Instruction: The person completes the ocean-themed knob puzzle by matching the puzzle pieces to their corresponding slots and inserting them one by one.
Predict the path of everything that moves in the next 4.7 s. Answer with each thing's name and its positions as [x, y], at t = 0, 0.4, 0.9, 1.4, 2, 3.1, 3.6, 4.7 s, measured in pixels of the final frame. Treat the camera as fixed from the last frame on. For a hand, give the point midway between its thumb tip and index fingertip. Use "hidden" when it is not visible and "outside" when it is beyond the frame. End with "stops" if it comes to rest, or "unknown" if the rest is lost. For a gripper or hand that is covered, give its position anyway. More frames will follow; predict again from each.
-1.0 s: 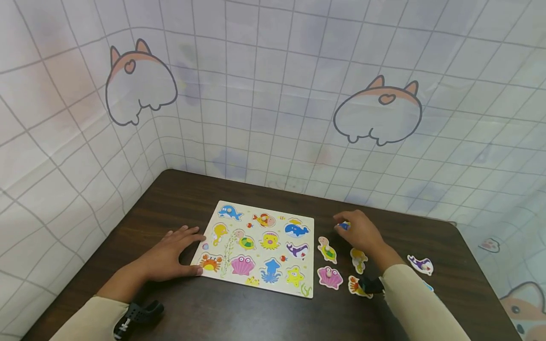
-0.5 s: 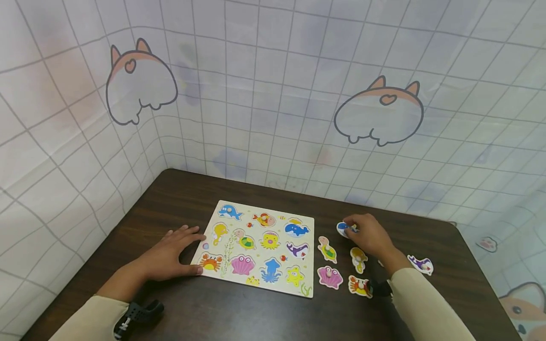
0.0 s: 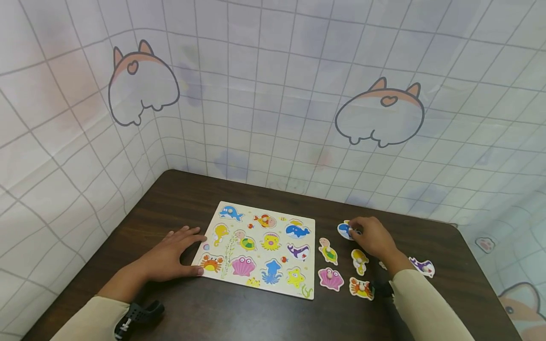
blue whale puzzle piece: [348, 230] [346, 230] [338, 227] [328, 226] [316, 227] [295, 229] stops
right hand: [345, 226] [343, 227] [336, 226] [327, 225] [315, 226] [297, 227] stops

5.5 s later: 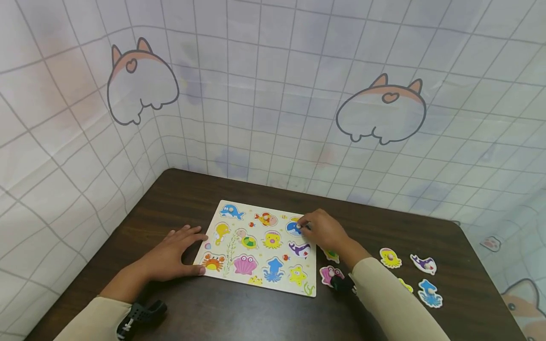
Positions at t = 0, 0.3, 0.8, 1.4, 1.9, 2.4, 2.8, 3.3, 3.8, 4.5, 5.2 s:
yellow seahorse puzzle piece: [360, 263] [360, 263] [360, 263] [360, 263] [360, 263] [359, 259] [359, 257] [353, 247] [340, 238] [315, 232] [291, 229]
right hand: [297, 225] [308, 227] [321, 232] [341, 238] [350, 244] [354, 254] [355, 256] [348, 245] [335, 237] [311, 230] [290, 227]

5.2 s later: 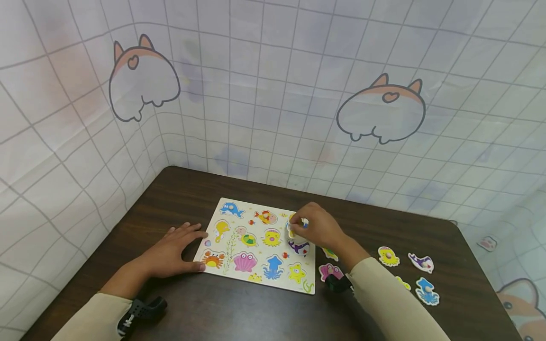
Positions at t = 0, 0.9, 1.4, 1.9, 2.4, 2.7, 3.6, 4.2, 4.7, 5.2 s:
yellow seahorse puzzle piece: [291, 227] [269, 226] [258, 227] [249, 229] [239, 228] [233, 228] [221, 228] [218, 232] stops
right hand: [289, 225] [267, 222] [258, 222] [249, 224] [239, 225] [235, 224] [223, 224] [219, 226] stops

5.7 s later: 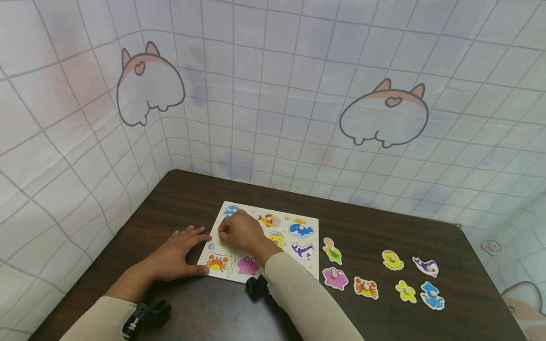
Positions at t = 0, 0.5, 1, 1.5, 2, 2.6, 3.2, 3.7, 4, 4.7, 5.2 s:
green turtle puzzle piece: [332, 251] [332, 251] [332, 251] [332, 251] [332, 251] [332, 251] [332, 251] [331, 250] [330, 250] [320, 244] [305, 240]
right hand: [222, 231] [228, 231] [246, 232] [265, 236] [283, 238] [306, 240] [322, 245] [327, 246] [327, 247] [319, 242] [306, 239]

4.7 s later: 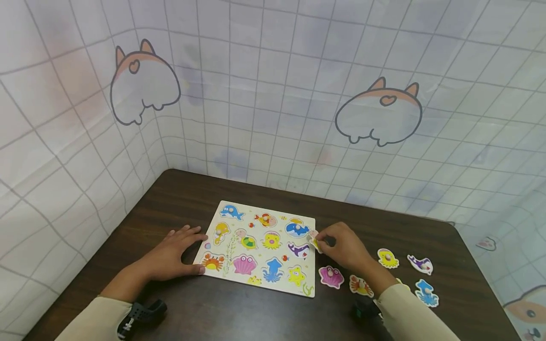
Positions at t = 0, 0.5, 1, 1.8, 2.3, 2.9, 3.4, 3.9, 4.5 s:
green turtle puzzle piece: [316, 242] [301, 237] [288, 237] [271, 237] [260, 237] [249, 239] stops
right hand: [315, 240] [302, 238] [287, 235] [272, 233] [262, 233] [251, 234] [246, 236] stops

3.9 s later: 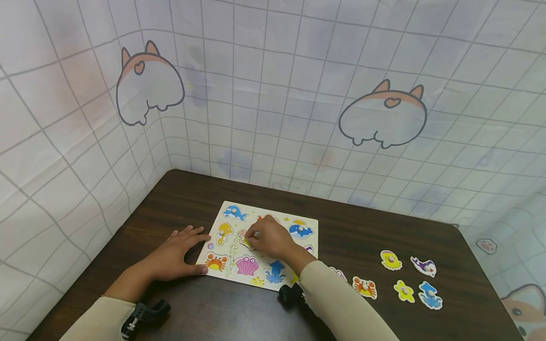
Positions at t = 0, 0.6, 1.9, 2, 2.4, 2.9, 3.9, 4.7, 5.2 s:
right hand: [247, 237] [247, 238] [296, 239] [299, 239] [313, 239] [326, 242] [350, 248] [371, 252] [381, 253]

